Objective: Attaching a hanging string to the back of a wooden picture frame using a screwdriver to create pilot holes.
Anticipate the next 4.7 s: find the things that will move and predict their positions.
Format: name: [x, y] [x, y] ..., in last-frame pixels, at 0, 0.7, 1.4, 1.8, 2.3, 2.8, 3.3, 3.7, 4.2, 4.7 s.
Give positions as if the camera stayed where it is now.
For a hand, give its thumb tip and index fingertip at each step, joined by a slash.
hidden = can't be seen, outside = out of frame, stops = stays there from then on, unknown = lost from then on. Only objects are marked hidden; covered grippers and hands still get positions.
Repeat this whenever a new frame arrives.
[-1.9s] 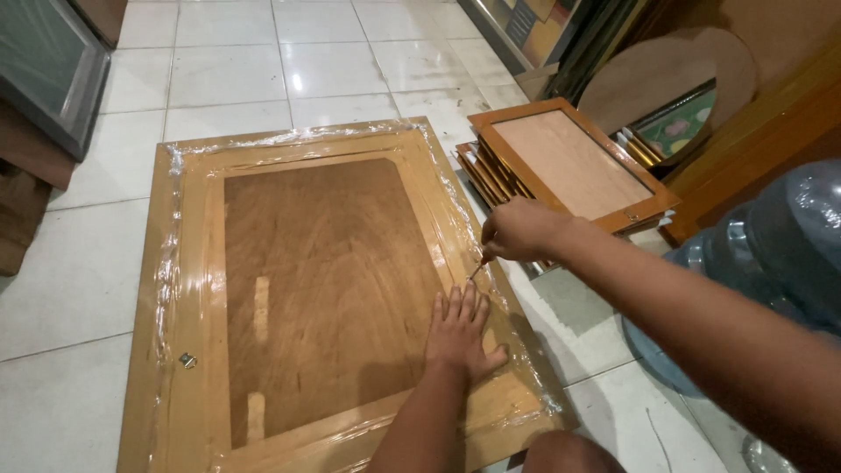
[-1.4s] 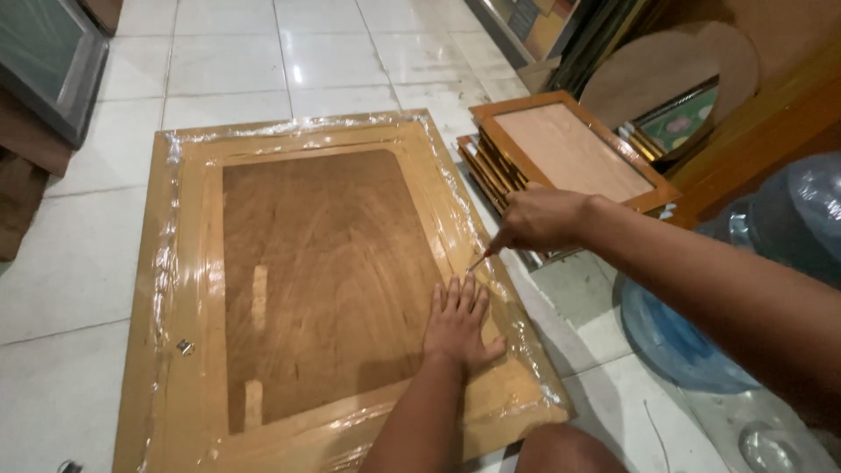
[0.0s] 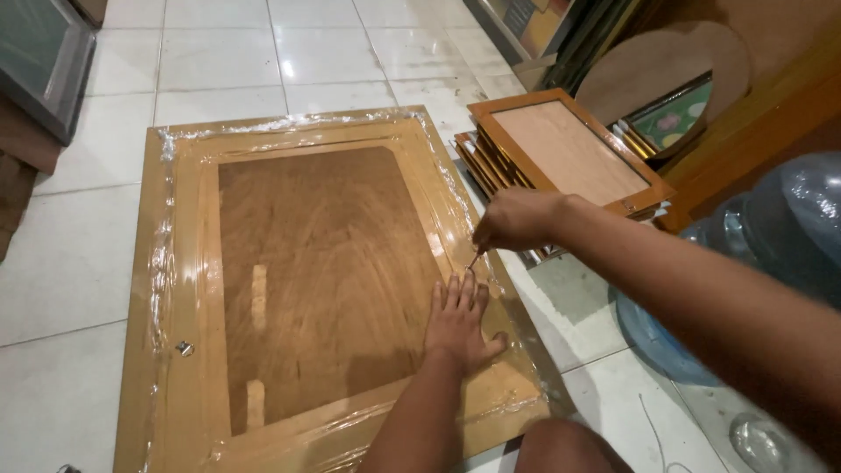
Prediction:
right hand: [484, 248]/[477, 253] [483, 251]/[476, 258] [497, 245]/[484, 254] [490, 239]/[491, 244] [473, 234]/[470, 239] [490, 246]/[480, 260] [469, 243]/[479, 238] [481, 239]/[471, 243] [500, 239]/[488, 245] [486, 237]/[482, 239]

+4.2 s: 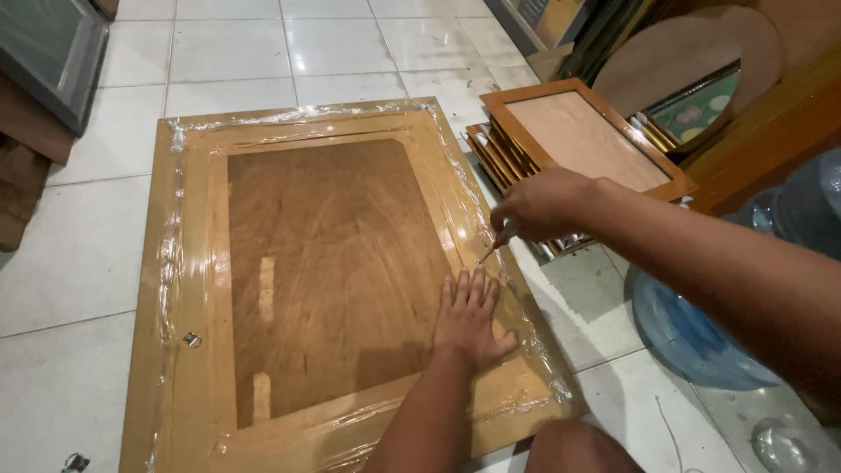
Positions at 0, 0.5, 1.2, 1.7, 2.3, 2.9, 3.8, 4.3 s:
red and grey screwdriver: [502, 238] [501, 235] [497, 235] [494, 240] [524, 263] [615, 423] stops
white hanging string: [674, 444] [674, 444] [674, 444] [674, 444] [674, 444] [674, 444] [674, 444] outside
left hand: [516, 335]/[496, 281] [514, 335]/[495, 281] [514, 336]/[494, 283] [518, 337]/[494, 283] [519, 358]/[499, 327] outside outside outside
right hand: [513, 230]/[500, 236] [498, 228]/[494, 229] [497, 232]/[493, 231] [498, 238]/[489, 250] [526, 266]/[529, 280] [626, 448]/[618, 429] outside outside

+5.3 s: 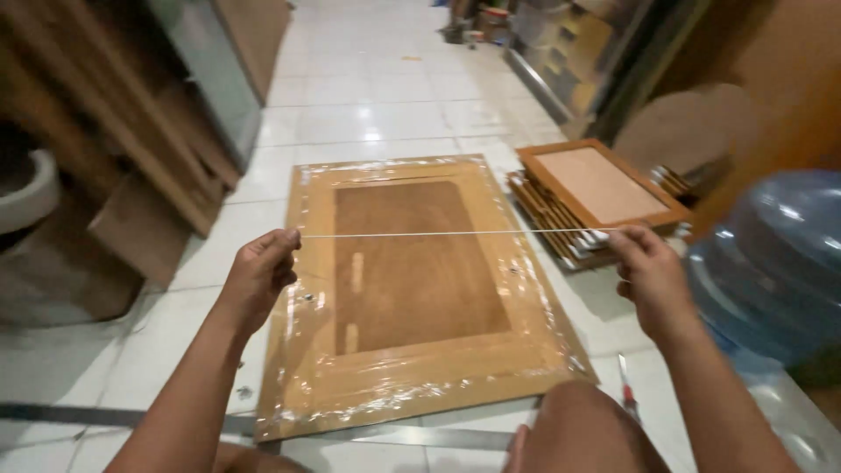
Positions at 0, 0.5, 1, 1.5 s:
white hanging string: [453, 233] [407, 257] [413, 273] [404, 269]
left hand: [296, 235]/[295, 247] [240, 267]/[238, 273] [294, 271]/[279, 272] [319, 294]/[299, 273]
right hand: [612, 235]/[616, 237] [558, 245]/[564, 244] [539, 273]/[549, 278] [535, 293]/[537, 285]

